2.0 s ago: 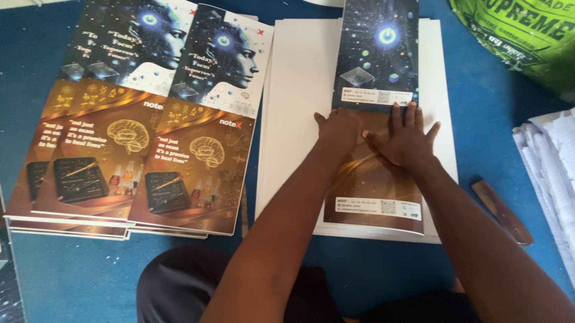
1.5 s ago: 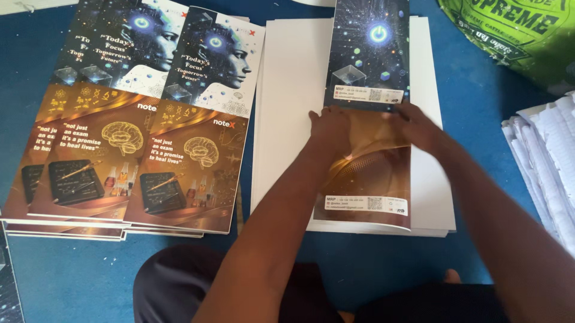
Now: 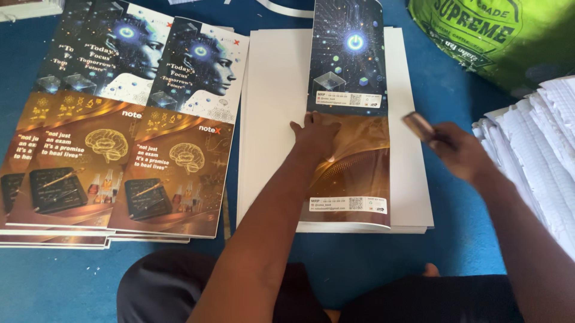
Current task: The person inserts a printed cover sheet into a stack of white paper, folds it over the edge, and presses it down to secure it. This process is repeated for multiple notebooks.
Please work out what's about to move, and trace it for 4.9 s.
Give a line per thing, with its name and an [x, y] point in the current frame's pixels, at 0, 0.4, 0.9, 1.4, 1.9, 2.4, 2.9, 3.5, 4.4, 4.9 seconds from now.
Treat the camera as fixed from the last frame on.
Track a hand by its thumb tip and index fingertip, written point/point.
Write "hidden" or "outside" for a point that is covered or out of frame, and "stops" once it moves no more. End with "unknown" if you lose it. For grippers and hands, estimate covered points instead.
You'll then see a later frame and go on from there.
printed notebook cover sheet: [349, 117] [347, 116] [348, 116] [348, 116] [349, 116] [350, 119] [349, 117] [347, 118] [346, 114] [346, 102]
brown wooden creasing tool: [426, 131] [382, 136] [382, 132] [381, 104] [381, 75] [386, 50] [387, 31] [381, 61] [380, 121] [383, 106]
left hand: [331, 159]/[338, 124] [331, 160]/[338, 123] [332, 162]/[338, 124] [332, 161]/[339, 124] [332, 160]/[340, 124] [333, 160]/[340, 124] [330, 157]/[337, 120] [331, 158]/[338, 121] [331, 158]/[339, 121] [332, 145]/[338, 110]
right hand: [433, 146]/[433, 131] [389, 148]/[380, 126] [390, 143]/[385, 123] [388, 115]/[385, 96] [387, 87]/[389, 67] [390, 64]/[396, 47] [388, 39]/[389, 27] [386, 73]/[388, 56] [387, 130]/[384, 111] [390, 117]/[388, 99]

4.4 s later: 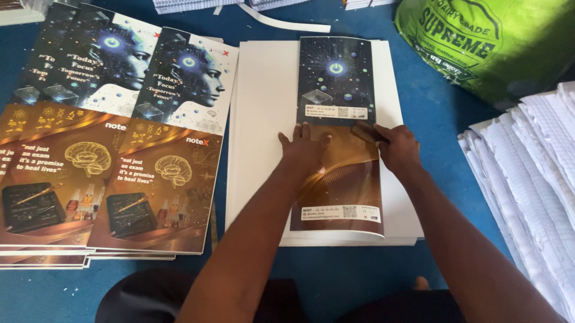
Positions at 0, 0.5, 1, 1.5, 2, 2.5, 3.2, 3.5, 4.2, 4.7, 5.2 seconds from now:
printed notebook cover sheet: [337, 128] [337, 116] [337, 112] [336, 110] [339, 110] [337, 112] [340, 124] [338, 126] [315, 121] [277, 98] [209, 107]
printed notebook cover sheet: hidden hidden hidden hidden hidden hidden hidden hidden [482, 311] [482, 311] [357, 217]
brown wooden creasing tool: [371, 135] [374, 120] [373, 132] [378, 168] [380, 205] [400, 197] [440, 177] [467, 223] stops
left hand: [322, 173]/[330, 136] [324, 159]/[330, 123] [324, 156]/[329, 118] [323, 155]/[328, 116] [323, 154]/[327, 116] [323, 156]/[326, 119] [322, 168]/[317, 143] [366, 195]/[337, 166] [341, 184]/[326, 151] [278, 168]/[262, 136] [165, 161]/[166, 139]
right hand: [378, 144]/[375, 125] [381, 131]/[379, 113] [382, 140]/[377, 124] [384, 174]/[375, 158] [387, 207]/[375, 196] [405, 204]/[397, 194] [424, 170]/[428, 167] [390, 162]/[380, 176] [390, 163]/[368, 178] [381, 171]/[372, 182] [388, 187]/[415, 175]

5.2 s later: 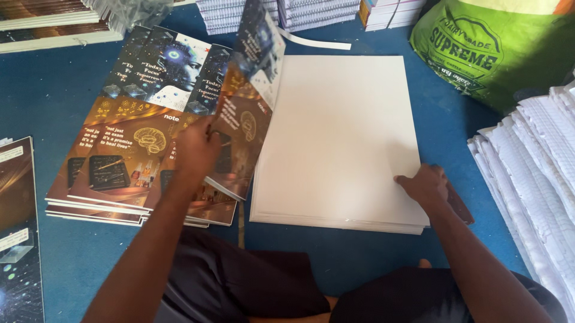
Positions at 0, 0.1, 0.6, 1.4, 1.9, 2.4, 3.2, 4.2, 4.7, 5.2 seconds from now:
printed notebook cover sheet: [249, 100] [235, 104] [222, 115] stops
printed notebook cover sheet: [340, 136] [338, 137] [333, 136] [338, 124] [369, 124] [371, 114] [315, 104] [282, 96] [277, 92] [276, 94]
left hand: [216, 135]/[217, 120] [202, 133]/[201, 115] [176, 154]/[179, 147] [265, 146]/[263, 150] [292, 161]/[284, 142] [306, 161]/[298, 139] [303, 163]/[298, 151] [311, 144]/[307, 149] [311, 146]/[299, 146] [306, 145]/[296, 142]
right hand: [395, 179]/[421, 171] [395, 180]/[424, 175] [396, 180]/[427, 172] [419, 160]/[420, 158] [438, 152]/[436, 141] [433, 125]/[427, 117] [332, 171]/[334, 146] [336, 132]/[351, 100] [334, 134]/[350, 107] [330, 135]/[345, 108]

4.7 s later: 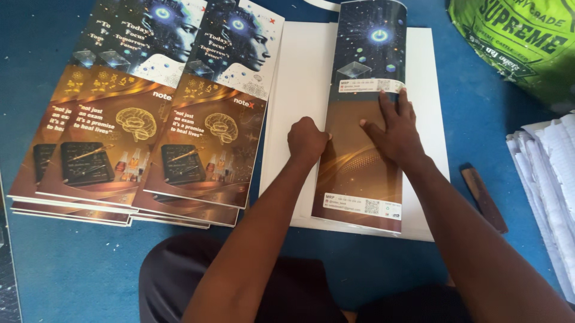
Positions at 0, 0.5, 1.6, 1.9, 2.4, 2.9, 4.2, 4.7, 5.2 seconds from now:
brown wooden creasing tool: [483, 198] [483, 198] [483, 198] [483, 198] [483, 198] [483, 198] [481, 200] [461, 139] [394, 138]
left hand: [331, 136]/[316, 135] [325, 136]/[314, 132] [315, 133]/[315, 132] [326, 127]/[326, 121] [345, 140]/[336, 126] [346, 135]/[339, 121] [339, 143]/[346, 115] stops
right hand: [362, 125]/[383, 93] [356, 126]/[376, 93] [352, 132]/[371, 99] [351, 132]/[370, 101] [349, 132]/[367, 104] [349, 134]/[385, 109] [484, 205]/[491, 199] [459, 155]/[467, 144] [405, 152]/[397, 130]

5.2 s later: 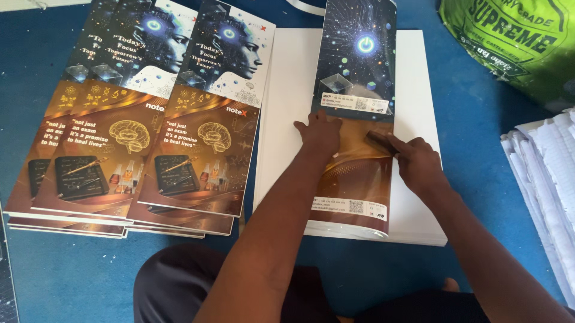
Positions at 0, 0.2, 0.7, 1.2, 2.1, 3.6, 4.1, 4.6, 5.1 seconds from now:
printed notebook cover sheet: [353, 120] [353, 119] [353, 121] [352, 120] [355, 120] [353, 109] stops
brown wooden creasing tool: [386, 144] [390, 140] [394, 107] [397, 75] [399, 28] [394, 117] [395, 148] [395, 183] [395, 208]
left hand: [332, 146]/[338, 120] [332, 148]/[339, 120] [333, 154]/[340, 121] [334, 152]/[340, 118] [335, 150]/[340, 113] [337, 144]/[339, 107] stops
right hand: [398, 157]/[389, 135] [403, 154]/[396, 132] [407, 124]/[402, 101] [406, 91]/[406, 68] [405, 43]/[406, 24] [399, 131]/[395, 108] [404, 158]/[395, 136] [405, 192]/[393, 171] [408, 216]/[388, 197]

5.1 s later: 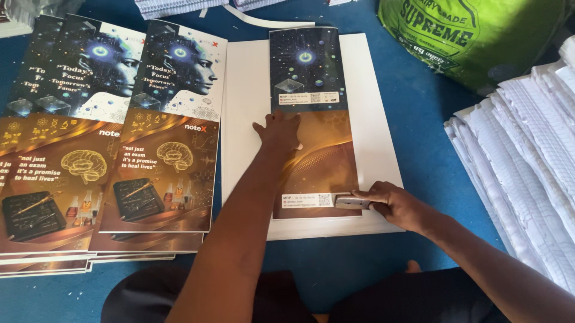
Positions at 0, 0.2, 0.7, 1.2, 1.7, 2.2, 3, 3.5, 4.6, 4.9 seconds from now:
printed notebook cover sheet: [311, 114] [311, 114] [313, 114] [310, 121] [311, 123] [311, 126] [282, 125] [235, 98] [169, 125] [167, 120]
printed notebook cover sheet: hidden hidden hidden hidden hidden hidden [343, 187] [343, 187] [296, 172] [297, 172]
brown wooden creasing tool: [357, 203] [358, 208] [377, 177] [425, 163] [438, 180] stops
left hand: [299, 150]/[297, 114] [299, 150]/[297, 117] [300, 150]/[299, 116] [295, 156]/[292, 125] [299, 165]/[296, 164] [326, 181]/[307, 173] [303, 175]/[304, 132] [214, 159]/[216, 116] [172, 169]/[163, 142] [219, 170]/[214, 156]
right hand: [369, 209]/[349, 193] [370, 212]/[347, 199] [383, 184]/[371, 168] [422, 166]/[426, 151] [386, 167]/[387, 155] [353, 172]/[349, 177] [366, 161]/[341, 179] [370, 178]/[387, 172] [379, 185]/[405, 177] [392, 171]/[405, 163]

